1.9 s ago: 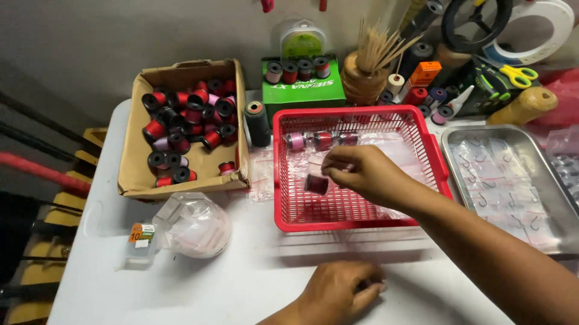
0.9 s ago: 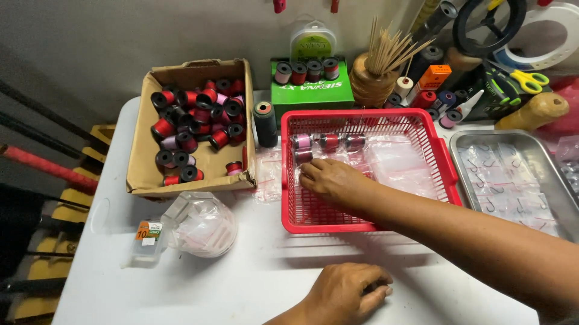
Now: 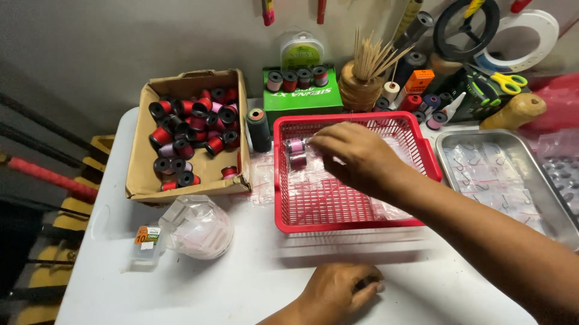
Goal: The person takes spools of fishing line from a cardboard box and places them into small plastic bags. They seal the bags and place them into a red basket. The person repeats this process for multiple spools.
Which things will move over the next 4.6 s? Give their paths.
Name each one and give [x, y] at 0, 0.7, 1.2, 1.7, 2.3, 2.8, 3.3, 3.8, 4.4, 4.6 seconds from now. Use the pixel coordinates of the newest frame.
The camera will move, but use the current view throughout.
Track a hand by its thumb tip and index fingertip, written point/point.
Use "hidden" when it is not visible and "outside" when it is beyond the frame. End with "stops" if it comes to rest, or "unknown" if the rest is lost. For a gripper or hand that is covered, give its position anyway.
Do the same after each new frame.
stack of clear zip bags: [396, 181] [396, 181] [396, 181] [396, 181] [396, 181] [396, 181] [389, 174] [390, 174] [388, 171] [385, 168]
left hand: [381, 287]/[379, 281] [378, 294]/[367, 298] [368, 301]/[367, 306] [242, 240]/[241, 238] [354, 208]/[353, 202] [380, 196]/[370, 175] [380, 196]/[371, 176] [368, 197]/[366, 197] [377, 174]/[385, 177] [367, 172]/[376, 171]
right hand: [321, 153]/[312, 145] [378, 275]/[373, 262] [380, 258]/[377, 257] [382, 255]/[380, 255] [389, 257]/[387, 249] [403, 168]/[399, 165] [411, 156]/[409, 154] [408, 178]/[405, 166] [388, 214]/[379, 165] [396, 198]/[376, 162]

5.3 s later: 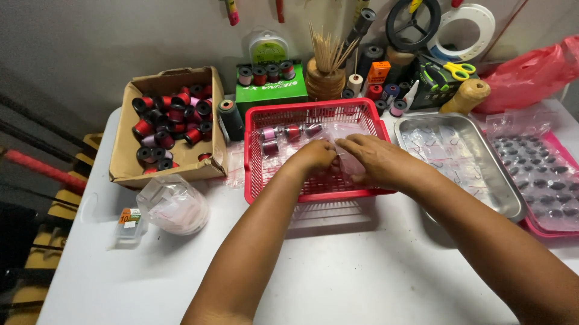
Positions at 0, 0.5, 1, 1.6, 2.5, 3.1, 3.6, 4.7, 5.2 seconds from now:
left hand: [339, 160]/[342, 165] [340, 150]/[346, 148] [334, 167]/[334, 165] [343, 166]/[343, 160] [323, 173]/[319, 169] [322, 158]/[322, 156] [336, 162]/[338, 160] [359, 159]/[357, 151] [375, 151]/[373, 133]
right hand: [353, 179]/[337, 145] [352, 181]/[335, 131] [366, 165]/[338, 133] [356, 166]/[344, 134] [348, 169]/[339, 135] [362, 162]/[360, 150] [369, 174]/[369, 167] [435, 120]/[430, 122] [426, 116]/[422, 115]

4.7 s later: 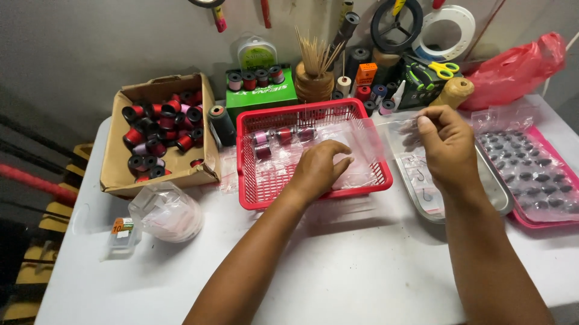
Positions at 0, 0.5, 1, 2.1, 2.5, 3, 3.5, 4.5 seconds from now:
small clear zip bag: [385, 135] [380, 133] [356, 133] [349, 119] [320, 181] [317, 220] [324, 206] [302, 211]
left hand: [350, 159]/[348, 152] [364, 151]/[362, 134] [343, 130]/[346, 129] [352, 112]/[348, 110] [303, 179]/[306, 154] [312, 228]/[310, 204] [295, 209]/[295, 211] [269, 199]/[278, 202]
right hand: [421, 119]/[416, 122] [413, 115]/[409, 115] [431, 123]/[415, 125] [435, 131]/[416, 136] [421, 142]/[406, 147] [328, 202]/[320, 199] [364, 183]/[358, 179] [333, 204]/[328, 197]

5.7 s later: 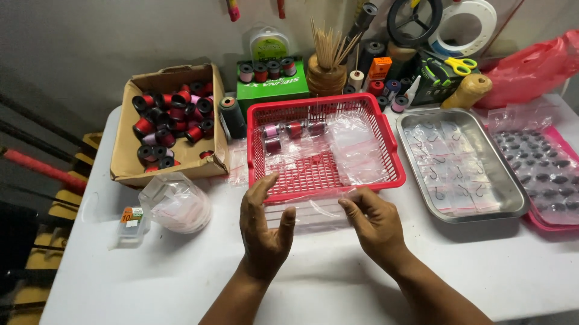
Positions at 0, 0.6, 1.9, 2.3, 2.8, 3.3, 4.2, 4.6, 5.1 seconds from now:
small clear zip bag: [312, 208] [334, 215] [329, 198] [327, 203] [321, 203] [328, 225] [328, 220] [333, 221] [339, 216]
left hand: [291, 211]/[273, 181] [341, 231]/[329, 194] [307, 203]/[308, 204] [296, 201]/[301, 198] [310, 228]/[275, 194] [340, 239]/[330, 197] [180, 154]/[168, 141] [180, 112]/[173, 98] [160, 116]/[169, 112]
right hand: [343, 202]/[347, 213] [365, 202]/[348, 194] [360, 205]/[351, 200] [363, 210]/[344, 211] [370, 209]/[341, 201] [327, 249]/[312, 243] [338, 228]/[334, 222] [356, 225]/[354, 228] [360, 217]/[356, 213]

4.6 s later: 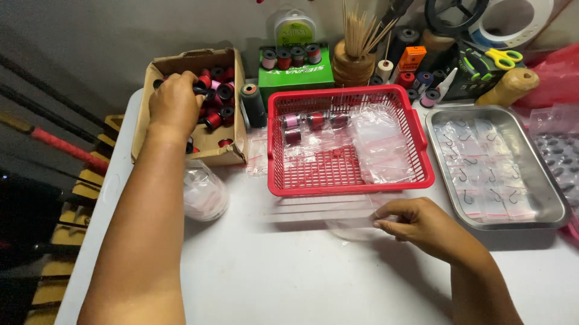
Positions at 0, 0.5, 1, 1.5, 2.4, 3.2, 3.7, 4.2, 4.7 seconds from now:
small clear zip bag: [353, 219] [360, 215] [360, 216] [381, 211] [402, 172] [365, 181] [358, 203] [356, 194] [371, 213]
black spool of dark red line: hidden hidden hidden [211, 90] [358, 222] stops
left hand: [200, 98]/[194, 83] [180, 101]/[189, 98] [194, 105]/[195, 98] [219, 104]/[212, 103] [378, 229]/[367, 217] [339, 196]/[325, 160] [352, 205]/[345, 191] [320, 205]/[302, 175] [385, 236]/[367, 196]
right hand: [378, 225]/[374, 227] [382, 217]/[378, 212] [386, 218]/[379, 212] [404, 211]/[401, 214] [434, 183]/[427, 182] [401, 203]/[373, 206] [390, 217]/[366, 210] [398, 212]/[371, 210] [395, 220]/[368, 235]

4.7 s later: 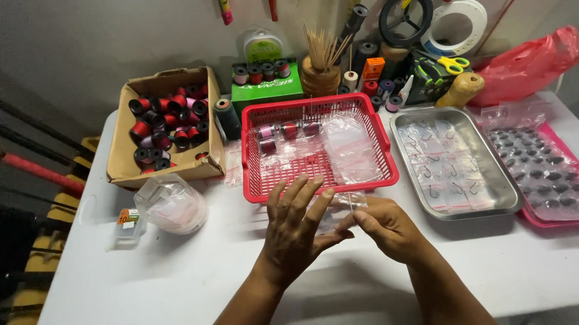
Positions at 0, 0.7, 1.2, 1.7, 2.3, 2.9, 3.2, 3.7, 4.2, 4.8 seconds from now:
small clear zip bag: [337, 209] [338, 213] [338, 207] [336, 206] [332, 210] [323, 202] [339, 216] [334, 217] [282, 192] [291, 203]
left hand: [352, 230]/[331, 193] [343, 221]/[338, 193] [309, 201]/[304, 184] [310, 202]/[308, 203] [301, 207]/[302, 191] [316, 221]/[279, 191] [347, 226]/[340, 195] [345, 226]/[334, 193] [306, 204]/[274, 165] [314, 212]/[286, 172]
right hand: [357, 214]/[337, 231] [344, 230]/[325, 228] [362, 220]/[341, 221] [364, 222]/[341, 217] [364, 223]/[348, 216] [376, 201]/[355, 198] [340, 234]/[334, 242] [350, 227]/[324, 226] [321, 230]/[318, 212] [322, 232]/[319, 214]

